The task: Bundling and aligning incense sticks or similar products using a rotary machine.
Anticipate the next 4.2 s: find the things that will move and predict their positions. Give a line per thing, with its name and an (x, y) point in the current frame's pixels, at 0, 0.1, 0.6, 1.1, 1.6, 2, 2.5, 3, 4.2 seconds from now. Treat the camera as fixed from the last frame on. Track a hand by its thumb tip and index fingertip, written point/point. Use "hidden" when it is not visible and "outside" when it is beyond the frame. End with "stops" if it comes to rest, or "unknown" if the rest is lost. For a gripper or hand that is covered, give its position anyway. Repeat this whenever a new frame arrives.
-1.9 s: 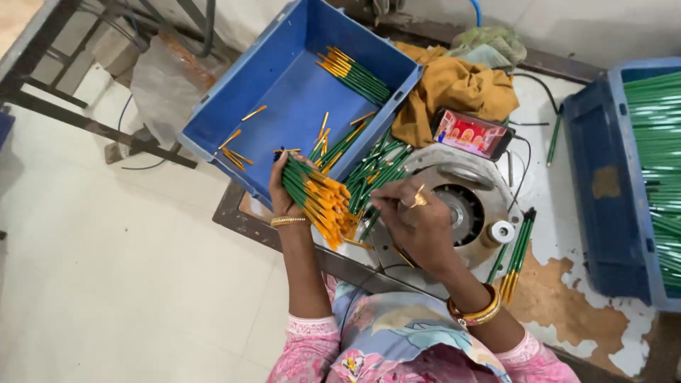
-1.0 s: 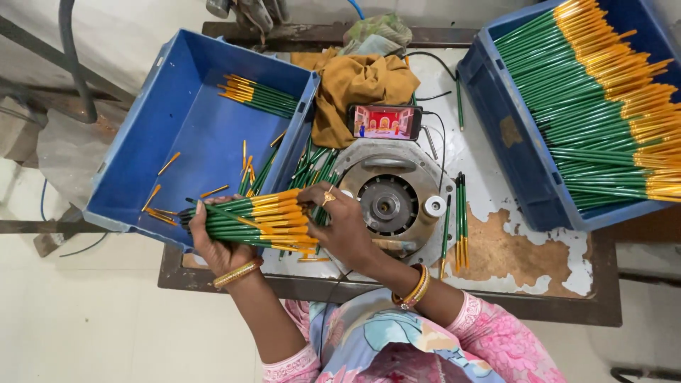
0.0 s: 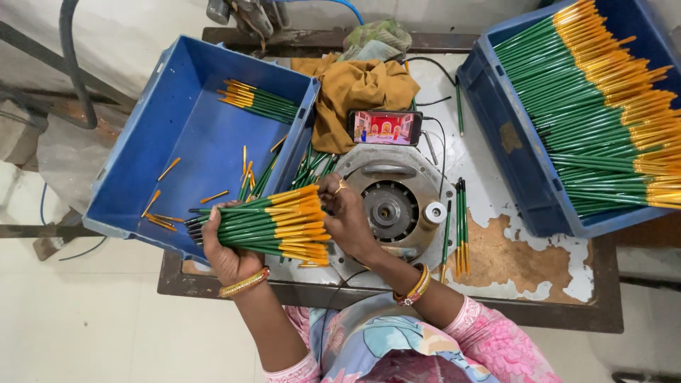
large bundle of green and gold paintbrushes: (264, 226) (264, 225) (259, 232) (256, 230) (255, 234) (249, 233) (237, 245) (265, 250) (368, 287)
green paintbrush handle: hidden hidden hidden hidden hidden (319, 202) (345, 177) hidden hidden
left hand: (213, 212)/(220, 211) (213, 212)/(219, 210) (206, 214)/(217, 215) (203, 216)/(211, 214) (206, 216)/(213, 215) (198, 216)/(206, 217) (182, 228)/(190, 227) (229, 231)/(231, 225) (380, 270)/(376, 245)
right hand: (311, 210)/(318, 200) (311, 208)/(318, 196) (309, 225)/(305, 210) (328, 207)/(316, 191) (316, 222)/(309, 211) (329, 206)/(331, 195) (357, 165)/(356, 159) (332, 206)/(304, 222) (378, 255)/(387, 245)

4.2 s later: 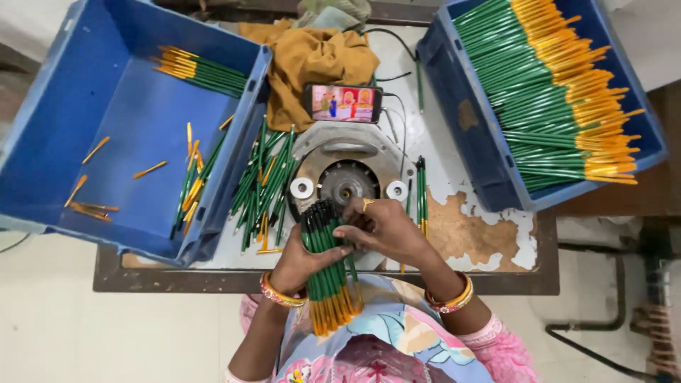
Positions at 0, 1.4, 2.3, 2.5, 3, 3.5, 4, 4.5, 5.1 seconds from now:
large bundle of green and gold paintbrushes: (328, 268) (280, 275) (280, 267) (280, 274) (282, 276) (286, 280) (282, 284) (284, 277) (292, 261)
small bunch of green and gold paintbrushes: hidden (349, 189) (389, 183) (399, 184) (364, 191) (389, 174) (406, 185) (368, 194) (335, 232)
left hand: (340, 250)/(335, 223) (283, 245)/(279, 237) (299, 250)/(282, 228) (273, 240)/(276, 229) (280, 249)/(279, 245) (294, 258)/(285, 239) (281, 248)/(282, 239) (285, 247)/(280, 242) (314, 259)/(298, 240)
right hand: (338, 234)/(348, 224) (359, 188)/(360, 186) (391, 176)/(391, 182) (406, 179)/(407, 185) (362, 196)/(361, 186) (372, 180)/(367, 183) (400, 182)/(400, 183) (370, 202)/(373, 192) (336, 226)/(342, 218)

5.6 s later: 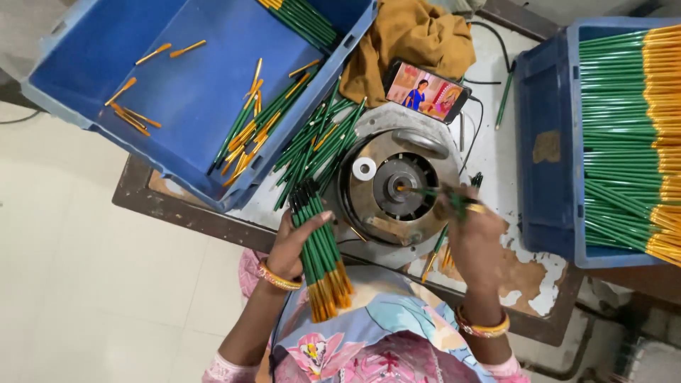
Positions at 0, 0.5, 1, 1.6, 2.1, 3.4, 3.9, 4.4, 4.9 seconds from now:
small bunch of green and gold paintbrushes: (451, 198) (413, 189) (393, 220) (410, 192) (410, 189) (410, 191) (435, 195) (486, 206) (406, 190)
left hand: (323, 217)/(323, 210) (321, 222)/(321, 217) (346, 244)/(340, 223) (332, 230)/(328, 222) (325, 224)/(323, 223) (323, 227)/(320, 224) (338, 239)/(334, 226) (321, 228)/(322, 218) (321, 227)/(317, 218)
right hand: (445, 202)/(449, 193) (414, 200)/(421, 192) (398, 214)/(401, 201) (416, 205)/(422, 181) (409, 197)/(417, 183) (415, 207)/(420, 181) (421, 200)/(425, 185) (465, 202)/(472, 198) (411, 205)/(420, 182)

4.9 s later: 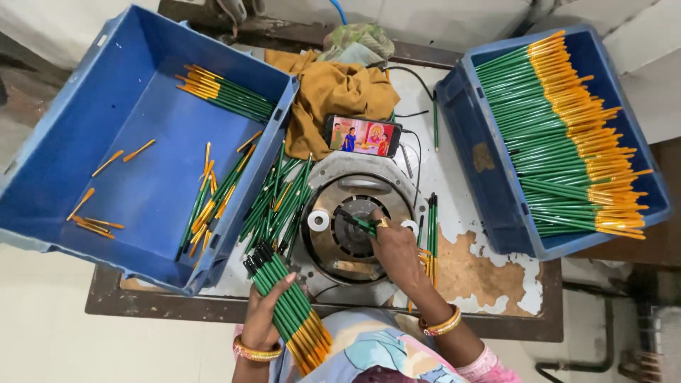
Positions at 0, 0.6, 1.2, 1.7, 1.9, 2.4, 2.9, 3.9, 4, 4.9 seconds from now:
large bundle of green and gold paintbrushes: (287, 306) (304, 303) (285, 309) (293, 305) (292, 309) (285, 313) (290, 311) (311, 306) (316, 307) (285, 304)
small bunch of green and gold paintbrushes: (363, 224) (339, 286) (363, 223) (365, 221) (375, 228) (426, 227) (362, 224) (363, 270) (355, 280) (368, 226)
left hand: (290, 278)/(286, 270) (324, 298)/(312, 282) (289, 278)/(286, 275) (298, 284)/(292, 274) (305, 289)/(300, 282) (285, 277)/(285, 269) (293, 280)/(289, 275) (330, 304)/(318, 283) (333, 311)/(324, 286) (297, 283)/(292, 279)
right hand: (371, 237)/(373, 214) (338, 284)/(342, 265) (377, 235)/(375, 211) (371, 233)/(372, 209) (368, 237)/(374, 216) (405, 228)/(416, 221) (373, 235)/(374, 208) (352, 268)/(352, 252) (348, 283)/(349, 266) (373, 235)/(374, 217)

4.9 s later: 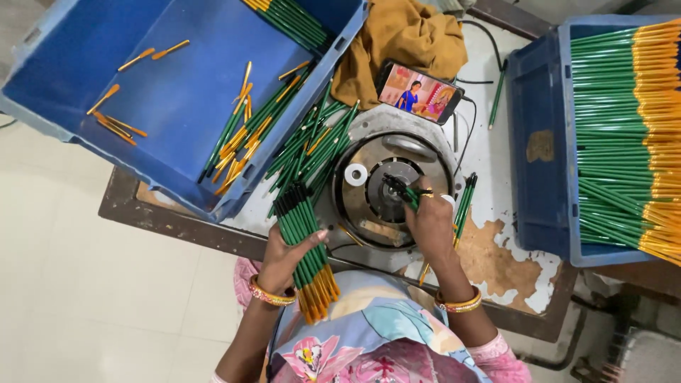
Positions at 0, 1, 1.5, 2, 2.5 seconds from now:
large bundle of green and gold paintbrushes: (306, 253) (313, 257) (312, 254) (323, 252) (310, 252)
small bunch of green and gold paintbrushes: (404, 193) (453, 204) (404, 196) (392, 235) (444, 204)
left hand: (322, 235)/(317, 230) (323, 236)/(319, 230) (326, 236)/(322, 230) (345, 257)/(339, 244) (323, 238)/(317, 224)
right hand: (407, 203)/(414, 185) (437, 205)/(452, 195) (407, 210)/(417, 195) (380, 229)/(388, 212) (438, 210)/(442, 194)

